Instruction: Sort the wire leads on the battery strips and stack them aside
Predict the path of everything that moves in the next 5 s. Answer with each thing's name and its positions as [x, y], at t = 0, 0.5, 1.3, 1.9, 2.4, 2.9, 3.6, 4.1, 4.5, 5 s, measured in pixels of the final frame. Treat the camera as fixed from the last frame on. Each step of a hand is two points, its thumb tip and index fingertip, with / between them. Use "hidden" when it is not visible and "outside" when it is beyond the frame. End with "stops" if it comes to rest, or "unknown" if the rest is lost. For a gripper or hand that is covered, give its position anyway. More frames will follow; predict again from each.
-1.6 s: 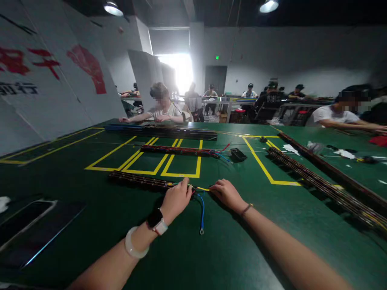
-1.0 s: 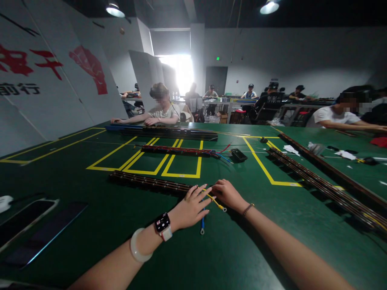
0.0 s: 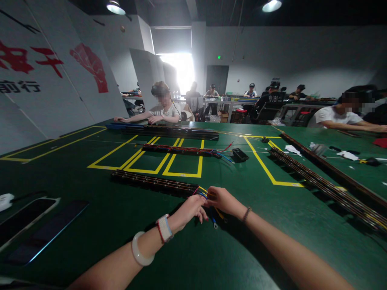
left hand: [208, 199]/[208, 203] [206, 194]/[210, 203] [205, 193]/[207, 205] [204, 195]/[212, 201] [204, 195]/[209, 205] [206, 201]/[209, 200] [208, 197]/[208, 200] [206, 202]/[197, 216] [204, 200]/[195, 216] [198, 190]/[193, 188]
right hand: [205, 202]/[208, 200] [208, 203]/[203, 199] [214, 197]/[222, 201] [215, 190]/[214, 186] [211, 210]/[203, 207] [187, 185]/[186, 184] [197, 186]/[194, 180] [213, 194]/[211, 194] [214, 192]/[212, 192] [216, 191]/[211, 190]

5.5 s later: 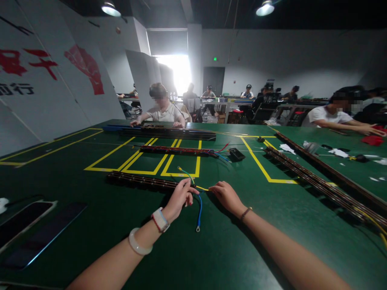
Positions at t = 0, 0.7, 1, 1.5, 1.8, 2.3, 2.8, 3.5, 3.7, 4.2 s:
left hand: [193, 181]/[194, 180] [201, 195]/[200, 199] [201, 199]/[197, 208] [203, 201]/[203, 205] [207, 198]/[208, 200] [206, 195]/[204, 203] [204, 193]/[207, 206] [204, 195]/[210, 200] [204, 195]/[208, 199] [205, 200]/[208, 203]
right hand: [213, 191]/[209, 191] [212, 191]/[209, 191] [204, 201]/[209, 195] [205, 201]/[206, 200] [207, 197]/[206, 201] [205, 206]/[202, 199] [215, 195]/[219, 199] [210, 200]/[202, 197] [210, 209]/[202, 209] [196, 188]/[192, 186]

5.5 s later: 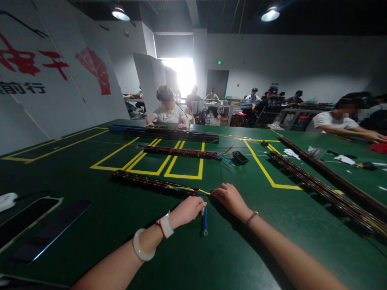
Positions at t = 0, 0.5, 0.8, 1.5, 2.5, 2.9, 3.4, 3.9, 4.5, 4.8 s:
left hand: [207, 203]/[204, 214] [205, 210]/[201, 214] [206, 208]/[202, 210] [204, 195]/[200, 183] [205, 200]/[204, 206] [208, 202]/[209, 203] [208, 202]/[209, 204] [211, 202]/[210, 204] [209, 196]/[211, 207] [208, 197]/[207, 207]
right hand: [214, 195]/[213, 195] [215, 194]/[212, 195] [216, 192]/[213, 192] [219, 190]/[215, 191] [209, 202]/[209, 190] [209, 200]/[210, 199] [208, 204]/[210, 200] [209, 205]/[210, 203] [209, 204]/[208, 202] [207, 209]/[204, 202]

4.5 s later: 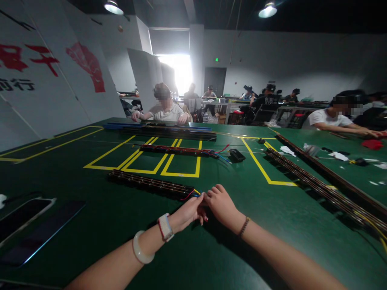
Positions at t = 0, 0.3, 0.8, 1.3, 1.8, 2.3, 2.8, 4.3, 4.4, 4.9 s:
left hand: [206, 194]/[208, 205] [205, 195]/[204, 205] [204, 195]/[206, 204] [204, 197]/[205, 205] [203, 197]/[209, 201] [201, 197]/[208, 206] [204, 200]/[210, 206] [192, 186]/[190, 188] [189, 185]/[187, 185] [195, 192]/[202, 183]
right hand: [206, 202]/[205, 200] [204, 207]/[201, 200] [210, 204]/[216, 207] [212, 189]/[218, 191] [209, 201]/[206, 198] [208, 195]/[201, 194] [178, 185]/[177, 185] [211, 191]/[207, 191] stops

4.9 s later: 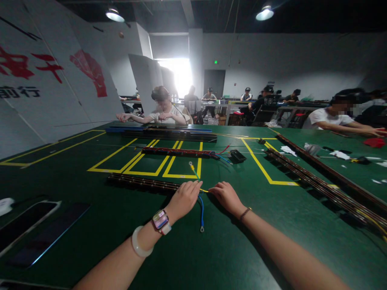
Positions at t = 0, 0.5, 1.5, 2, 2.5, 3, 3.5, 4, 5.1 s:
battery strip with multicolored wire leads: [151, 184] [150, 185] [153, 172] [165, 155] [164, 154] [168, 155] stops
battery strip with yellow wire lead: [304, 181] [304, 181] [304, 181] [304, 181] [304, 181] [306, 180] [308, 180] [249, 169] [158, 186]
left hand: [197, 193]/[203, 183] [206, 208]/[209, 205] [207, 216]/[208, 212] [208, 215]/[209, 212] [207, 214]/[209, 212] [207, 210]/[210, 210] [207, 209]/[210, 210] [208, 218]/[210, 216] [213, 214]/[216, 220]
right hand: [212, 192]/[209, 192] [210, 187]/[208, 186] [192, 171]/[197, 167] [196, 161]/[200, 157] [209, 167]/[209, 159] [304, 185]/[315, 184] [307, 183]/[316, 185] [249, 172]/[255, 170] [210, 192]/[208, 185]

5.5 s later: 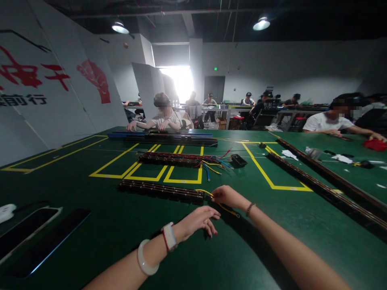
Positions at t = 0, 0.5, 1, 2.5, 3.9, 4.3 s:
left hand: [216, 213]/[219, 215] [207, 201]/[215, 207] [209, 204]/[210, 211] [213, 211]/[208, 224] [207, 202]/[208, 209] [206, 202]/[208, 209]
right hand: [213, 200]/[212, 201] [209, 206]/[208, 210] [212, 193]/[205, 190] [203, 203]/[203, 198] [206, 205]/[209, 205] [214, 202]/[214, 201]

